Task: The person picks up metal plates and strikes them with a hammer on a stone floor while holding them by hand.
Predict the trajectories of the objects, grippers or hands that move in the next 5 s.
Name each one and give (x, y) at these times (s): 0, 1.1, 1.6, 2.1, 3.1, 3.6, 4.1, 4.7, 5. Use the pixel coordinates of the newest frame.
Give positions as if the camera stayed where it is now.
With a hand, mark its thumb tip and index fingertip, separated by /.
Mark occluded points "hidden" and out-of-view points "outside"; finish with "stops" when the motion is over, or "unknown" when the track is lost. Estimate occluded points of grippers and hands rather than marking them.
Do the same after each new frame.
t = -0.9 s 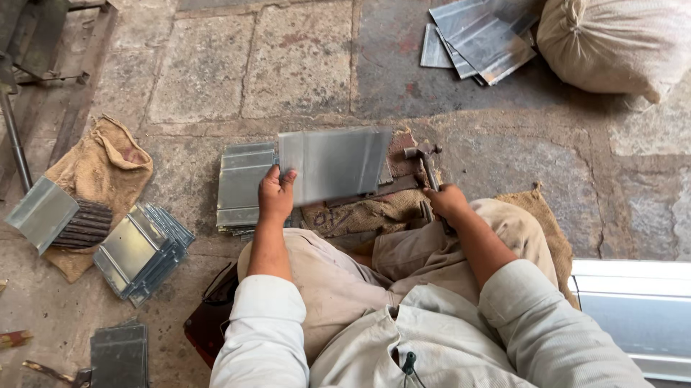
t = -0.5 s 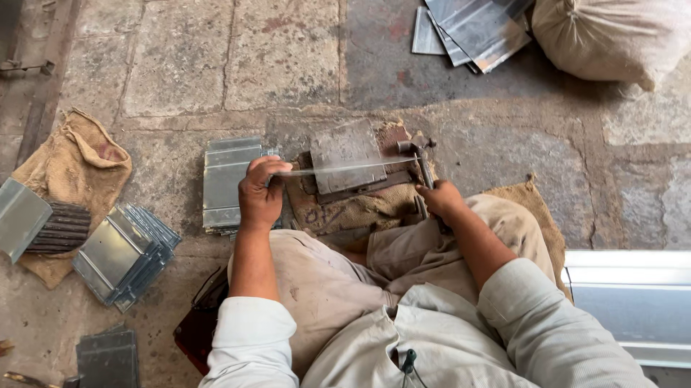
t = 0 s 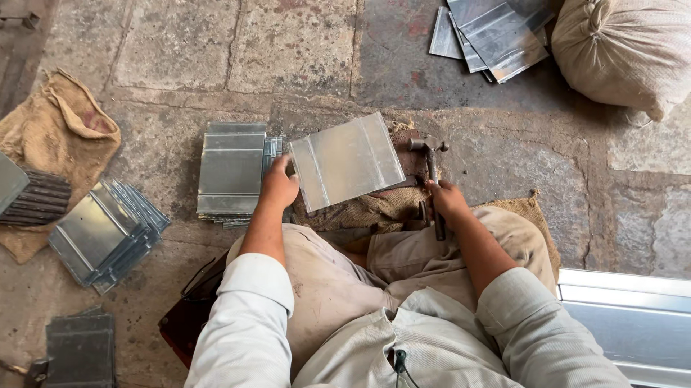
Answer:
rectangular metal plate: (345, 161) (334, 171) (333, 171) (334, 170) (334, 169) (333, 168) (332, 165) (334, 162) (333, 157)
ball-peen hammer: (433, 178) (414, 133) (407, 145) (401, 154) (409, 156) (400, 156) (406, 156) stops
left hand: (297, 175)/(292, 154) (311, 190)/(273, 157) (311, 189)/(271, 156) (312, 188)/(273, 157) (309, 186)/(269, 156) (310, 185)/(268, 155) (310, 184)/(268, 157) (311, 181)/(269, 158) (310, 179)/(275, 162)
right hand: (430, 181)/(427, 188) (416, 162)/(424, 145) (411, 167)/(417, 147) (410, 170)/(414, 152) (410, 174)/(413, 162) (408, 177)/(411, 164) (411, 177)/(416, 161) (414, 185)/(420, 168) (417, 184)/(422, 170)

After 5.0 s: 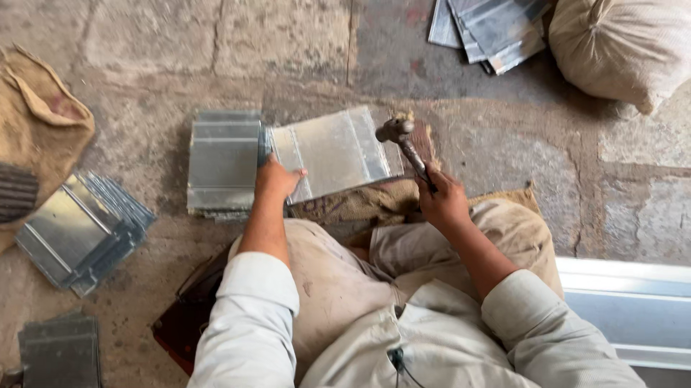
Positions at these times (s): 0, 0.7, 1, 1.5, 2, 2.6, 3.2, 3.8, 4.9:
rectangular metal plate: (329, 153) (331, 155) (325, 151) (324, 132) (341, 154) (366, 142) (370, 143) (371, 147) (366, 149)
ball-peen hammer: (413, 157) (415, 181) (431, 184) (427, 183) (422, 186) (451, 167) (449, 177) (444, 166) (425, 143)
left hand: (306, 176)/(268, 158) (299, 168)/(266, 159) (279, 152)/(270, 150) (279, 151)/(277, 147) (293, 165)/(272, 146) (349, 140)/(313, 130) (352, 138)/(320, 122) (354, 141)/(318, 123) (347, 146)/(315, 130)
right hand: (420, 183)/(424, 168) (421, 198)/(426, 184) (429, 188)/(424, 193) (421, 188)/(421, 195) (417, 188)/(416, 191) (443, 185)/(447, 173) (443, 193)/(447, 189) (436, 185)/(445, 176) (425, 160)/(429, 151)

